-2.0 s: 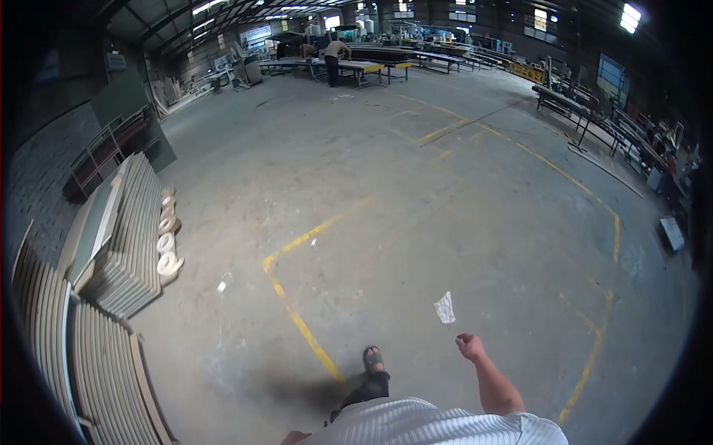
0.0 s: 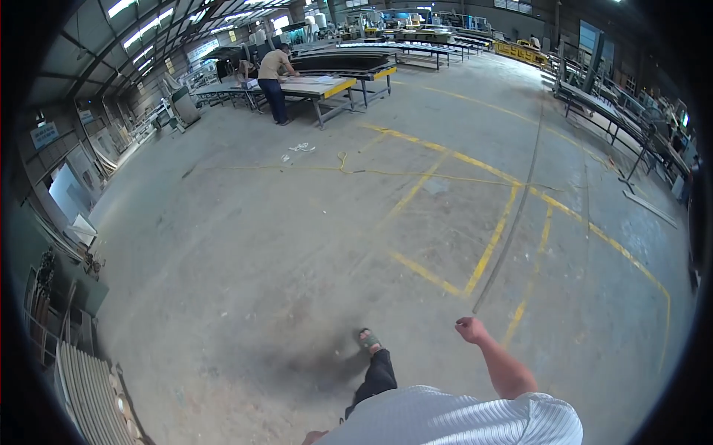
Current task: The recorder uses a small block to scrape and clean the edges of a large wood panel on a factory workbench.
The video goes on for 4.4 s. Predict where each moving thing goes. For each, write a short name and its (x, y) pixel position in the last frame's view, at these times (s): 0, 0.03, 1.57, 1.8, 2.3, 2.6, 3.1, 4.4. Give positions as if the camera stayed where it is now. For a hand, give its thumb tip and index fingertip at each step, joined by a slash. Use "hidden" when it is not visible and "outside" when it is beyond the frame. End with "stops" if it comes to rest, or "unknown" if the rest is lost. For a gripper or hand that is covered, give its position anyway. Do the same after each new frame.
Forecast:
left hand: (331, 428)/(328, 427) (328, 414)/(325, 413) (294, 117)/(292, 121) (297, 107)/(296, 110) (285, 117)/(284, 119) (283, 109)/(281, 113) (267, 101)/(266, 103) (249, 94)/(249, 95)
right hand: (457, 334)/(459, 331) (452, 316)/(453, 314) (349, 129)/(352, 132) (344, 123)/(347, 126) (319, 91)/(320, 92) (314, 98)/(316, 100) (289, 98)/(291, 99) (256, 100)/(256, 102)

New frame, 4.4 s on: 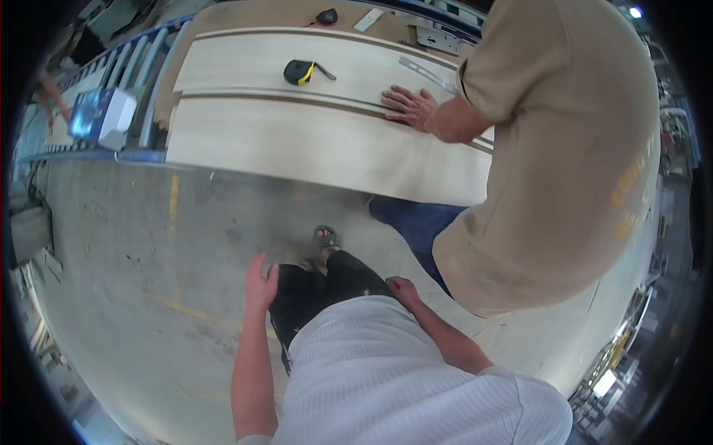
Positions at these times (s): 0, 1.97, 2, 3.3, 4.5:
left hand: (276, 266)/(263, 256) (248, 132)/(217, 102) stops
right hand: (391, 285)/(391, 284) (357, 130)/(379, 126) (357, 130)/(378, 126) (362, 114)/(382, 106) (404, 56)/(411, 56)

